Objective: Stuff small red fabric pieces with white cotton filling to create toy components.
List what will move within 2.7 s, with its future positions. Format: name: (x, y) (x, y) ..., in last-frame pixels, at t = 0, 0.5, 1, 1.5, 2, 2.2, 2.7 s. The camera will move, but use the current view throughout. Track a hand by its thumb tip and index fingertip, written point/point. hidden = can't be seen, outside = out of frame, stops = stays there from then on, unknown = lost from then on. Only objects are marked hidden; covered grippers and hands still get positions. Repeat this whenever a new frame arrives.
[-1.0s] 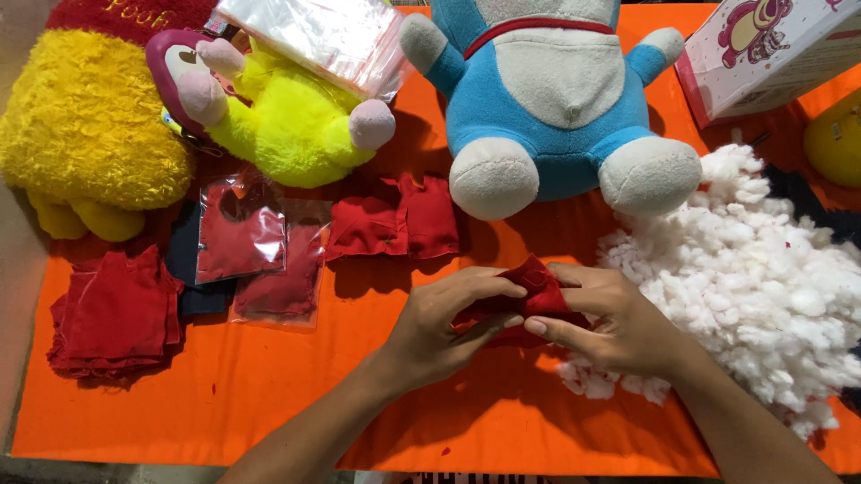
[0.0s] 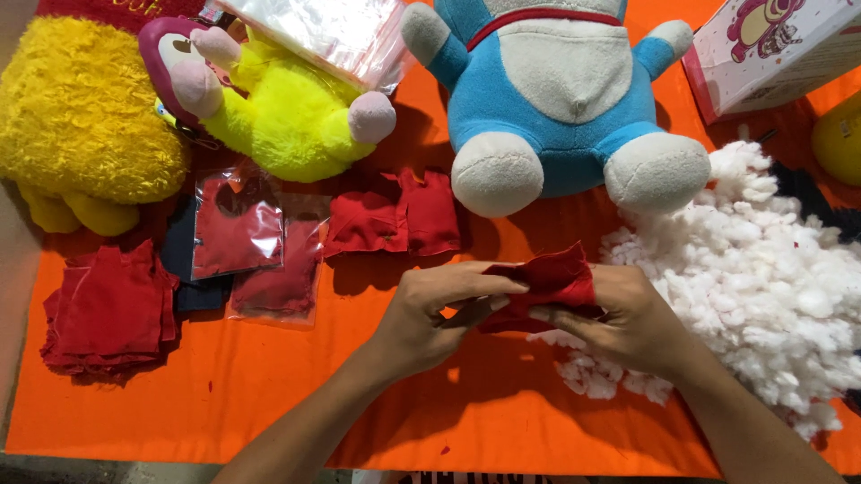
left hand: (502, 294)/(523, 282) (509, 307)/(529, 274) (510, 305)/(532, 270) (504, 301)/(524, 263) (508, 309)/(531, 275) (504, 301)/(524, 265) (509, 310)/(529, 274)
right hand: (537, 307)/(527, 297) (534, 318)/(526, 316) (533, 306)/(545, 323) (536, 299)/(551, 318) (522, 312)/(559, 329) (534, 300)/(557, 319) (529, 325)/(560, 345)

